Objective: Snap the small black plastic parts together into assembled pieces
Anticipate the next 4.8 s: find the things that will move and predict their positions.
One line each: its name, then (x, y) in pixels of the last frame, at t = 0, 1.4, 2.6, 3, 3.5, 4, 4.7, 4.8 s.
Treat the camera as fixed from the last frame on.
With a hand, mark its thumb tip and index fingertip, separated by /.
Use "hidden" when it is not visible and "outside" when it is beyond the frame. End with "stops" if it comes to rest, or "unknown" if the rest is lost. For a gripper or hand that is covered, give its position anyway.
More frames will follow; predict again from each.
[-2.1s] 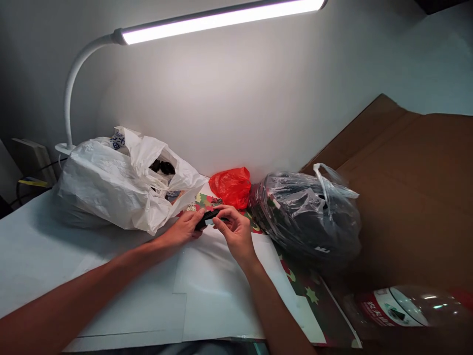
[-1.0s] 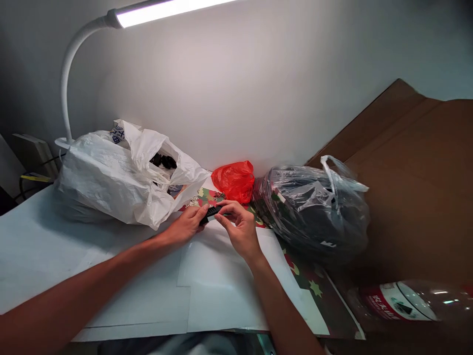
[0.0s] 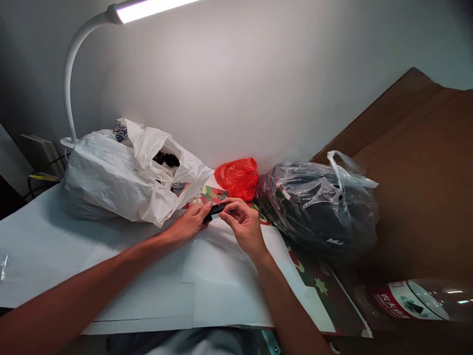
left hand: (217, 201)/(209, 217) (229, 211)/(220, 225) (220, 218)/(218, 213) (213, 197)/(210, 214) (207, 193)/(211, 212) (228, 212)/(219, 208) (225, 204)/(217, 219) (226, 205)/(217, 220)
right hand: (219, 212)/(222, 214) (228, 206)/(233, 203) (214, 196)/(213, 196) (212, 197)/(209, 197) (221, 200)/(225, 197) (229, 201)/(231, 196) stops

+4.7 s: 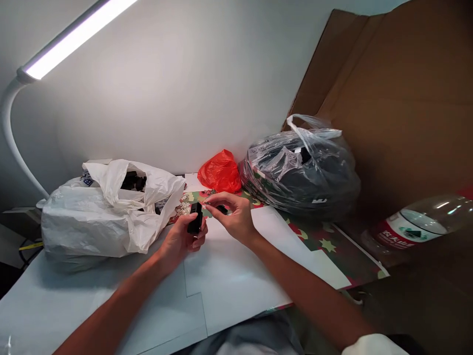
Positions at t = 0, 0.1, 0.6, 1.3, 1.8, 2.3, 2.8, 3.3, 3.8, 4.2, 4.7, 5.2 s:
left hand: (200, 214)/(200, 229) (202, 214)/(201, 230) (201, 217)/(197, 235) (196, 219)/(189, 236) (203, 211)/(196, 229) (206, 213)/(205, 220) (201, 209)/(198, 217) (203, 209)/(199, 219) (202, 213)/(200, 227) (206, 219)/(205, 228) (194, 220)/(198, 217) (200, 222)/(200, 219)
right hand: (205, 206)/(206, 203) (205, 208)/(204, 205) (201, 211)/(202, 209) (201, 213)/(199, 212) (200, 211)/(194, 204) (200, 213)/(200, 212) (198, 217)/(192, 207) (199, 217)/(191, 209) (198, 222)/(191, 211) (203, 214)/(197, 214) (199, 221)/(201, 218) (203, 215)/(202, 214)

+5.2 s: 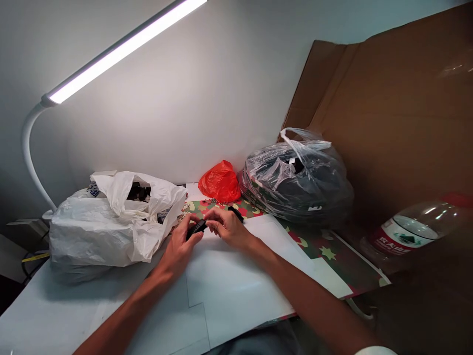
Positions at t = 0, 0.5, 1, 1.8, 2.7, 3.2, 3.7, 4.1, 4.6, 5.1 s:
black plastic casing with white label: (196, 229) (206, 240) (202, 238) (215, 250) (192, 231) (194, 228) (193, 229) (194, 227) (190, 226) (187, 226)
left hand: (203, 230)/(202, 227) (203, 247)/(209, 237) (196, 237)/(204, 239) (206, 255)/(209, 252) (196, 231)/(197, 234) (196, 221)/(198, 226) (197, 220)/(198, 225) (200, 222)/(199, 225) (199, 221)/(197, 223) (199, 217)/(191, 225)
right hand: (205, 223)/(205, 223) (225, 197)/(225, 201) (218, 204)/(214, 206) (187, 219)/(186, 218) (198, 209)/(196, 208) (198, 212)/(203, 212) (199, 213)/(201, 216) (199, 217)/(200, 219) (195, 219)/(196, 216) (195, 223)/(188, 215)

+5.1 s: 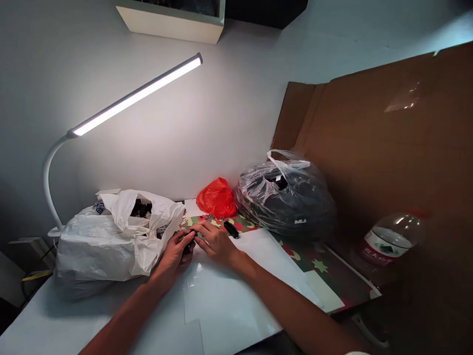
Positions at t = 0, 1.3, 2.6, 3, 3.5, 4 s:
left hand: (198, 231)/(191, 239) (198, 231)/(192, 234) (206, 236)/(205, 242) (207, 238)/(204, 243) (206, 238)/(200, 241) (198, 234)/(198, 235)
right hand: (195, 237)/(189, 230) (197, 238)/(188, 228) (204, 233)/(208, 241) (202, 236)/(208, 242) (199, 238)/(204, 241) (195, 233)/(196, 231)

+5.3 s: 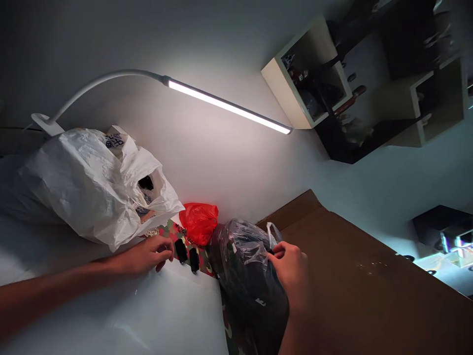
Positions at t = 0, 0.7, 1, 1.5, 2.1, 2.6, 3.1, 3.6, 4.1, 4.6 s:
black plastic casing with white label: (181, 250) (181, 250) (181, 250) (181, 250) (178, 259) (167, 271) (161, 261) (162, 260) (163, 248) (164, 246)
left hand: (175, 257)/(171, 264) (170, 257)/(172, 263) (173, 259)/(171, 267) (171, 254)/(170, 261) (173, 270)/(173, 270) (159, 275)/(161, 278) (166, 269)/(170, 270) (176, 269)/(174, 268) (178, 250)/(172, 250) (186, 237)/(175, 245)
right hand: (267, 253)/(271, 257) (265, 240)/(262, 245) (239, 241)/(234, 247) (183, 262)/(183, 244) (184, 271)/(187, 268) (89, 351)/(101, 347) (72, 335)/(96, 339) (72, 332)/(99, 332) (155, 295)/(147, 304) (187, 248)/(185, 250)

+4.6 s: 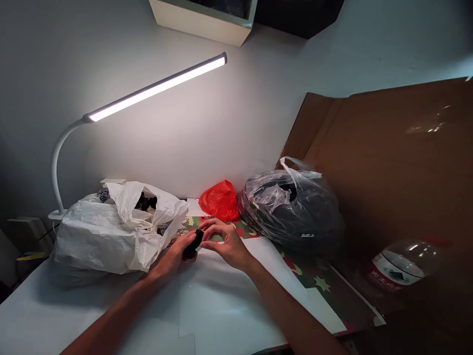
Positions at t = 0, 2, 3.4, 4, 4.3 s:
black plastic casing with white label: (193, 245) (198, 248) (191, 234) stops
right hand: (197, 241)/(201, 241) (200, 242)/(207, 234) (213, 217)/(209, 217) (206, 219)/(205, 220) (205, 220)/(204, 219)

